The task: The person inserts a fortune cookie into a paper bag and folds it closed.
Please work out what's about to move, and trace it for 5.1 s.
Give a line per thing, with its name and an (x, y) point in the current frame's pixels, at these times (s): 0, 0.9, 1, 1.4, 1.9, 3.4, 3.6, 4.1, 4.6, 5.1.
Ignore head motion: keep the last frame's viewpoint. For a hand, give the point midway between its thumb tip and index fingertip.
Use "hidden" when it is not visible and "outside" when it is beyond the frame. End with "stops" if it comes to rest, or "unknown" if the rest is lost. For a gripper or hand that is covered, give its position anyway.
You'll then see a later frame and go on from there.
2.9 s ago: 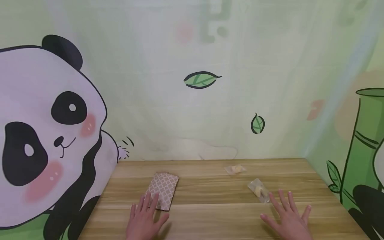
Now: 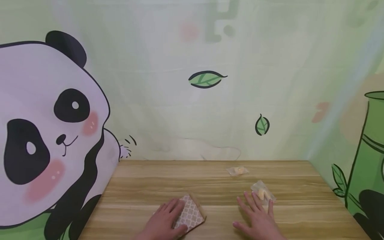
patterned paper bag: (184, 216) (191, 223) stops
left hand: (185, 206) (195, 215) (196, 216) (196, 217) (195, 218) (200, 216) stops
right hand: (229, 203) (218, 207) (215, 208) (206, 214) (205, 217) (207, 216) (214, 212) (243, 192) (253, 181) (256, 182)

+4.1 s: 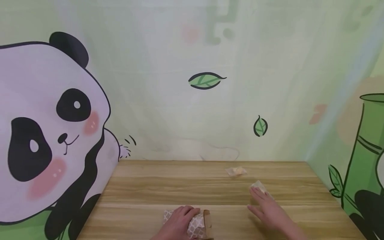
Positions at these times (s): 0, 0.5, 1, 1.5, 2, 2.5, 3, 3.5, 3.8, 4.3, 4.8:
wrapped fortune cookie: (260, 190) (260, 190) (259, 193) (255, 199) (236, 204) (220, 219) (213, 218) (215, 222) (213, 220) (212, 221) hidden
right hand: (241, 192) (252, 181) (254, 183) (249, 188) (231, 193) (216, 207) (208, 206) (210, 211) (210, 207) (207, 211) (208, 207)

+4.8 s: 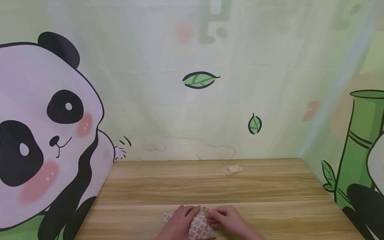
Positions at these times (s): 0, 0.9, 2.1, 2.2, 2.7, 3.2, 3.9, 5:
wrapped fortune cookie: (233, 170) (233, 170) (233, 170) (231, 170) (229, 171) (224, 182) (227, 193) (233, 204)
right hand: (205, 206) (207, 202) (228, 167) (228, 167) (225, 169) (223, 177) (223, 183) (226, 192)

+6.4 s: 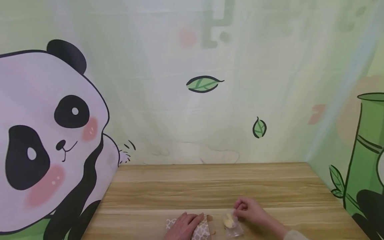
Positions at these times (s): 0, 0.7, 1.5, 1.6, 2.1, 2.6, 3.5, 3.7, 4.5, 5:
patterned paper bag: (193, 228) (193, 228) (194, 228) (195, 228) (195, 228) (195, 228) (196, 229) (197, 228) (209, 222) (213, 222)
wrapped fortune cookie: (231, 223) (217, 226) (213, 225) (213, 225) (213, 226) hidden hidden hidden hidden hidden
left hand: (202, 220) (202, 219) (204, 219) (204, 219) (205, 219) (205, 219) (206, 220) (206, 217) (206, 209) (201, 202)
right hand: (229, 204) (219, 208) (211, 214) (210, 214) (212, 221) (209, 220) (210, 216) (215, 213) (217, 203) (219, 200)

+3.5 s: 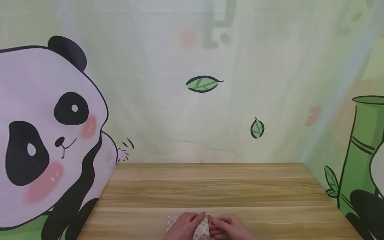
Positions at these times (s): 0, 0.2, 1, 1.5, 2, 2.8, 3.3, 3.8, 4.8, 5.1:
patterned paper bag: (194, 227) (195, 226) (207, 220) (210, 220) (212, 223) (210, 221) (211, 223) (211, 220) (213, 224) (213, 224)
left hand: (203, 218) (204, 216) (203, 207) (199, 200) (200, 207) (196, 202) (198, 204) (194, 204) (197, 210) (199, 209)
right hand: (208, 214) (213, 212) (215, 202) (217, 199) (213, 199) (216, 205) (215, 206) (219, 200) (220, 205) (215, 203)

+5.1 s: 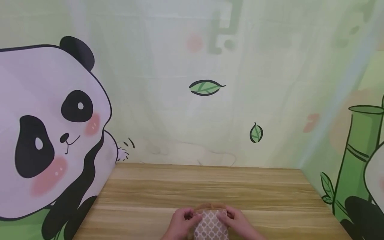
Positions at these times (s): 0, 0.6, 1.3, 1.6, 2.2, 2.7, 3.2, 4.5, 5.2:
left hand: (198, 210) (199, 211) (203, 212) (203, 211) (195, 208) (197, 202) (197, 207) (200, 208) (201, 210)
right hand: (213, 204) (211, 210) (211, 210) (211, 213) (213, 209) (212, 209) (213, 209) (207, 212) (211, 212)

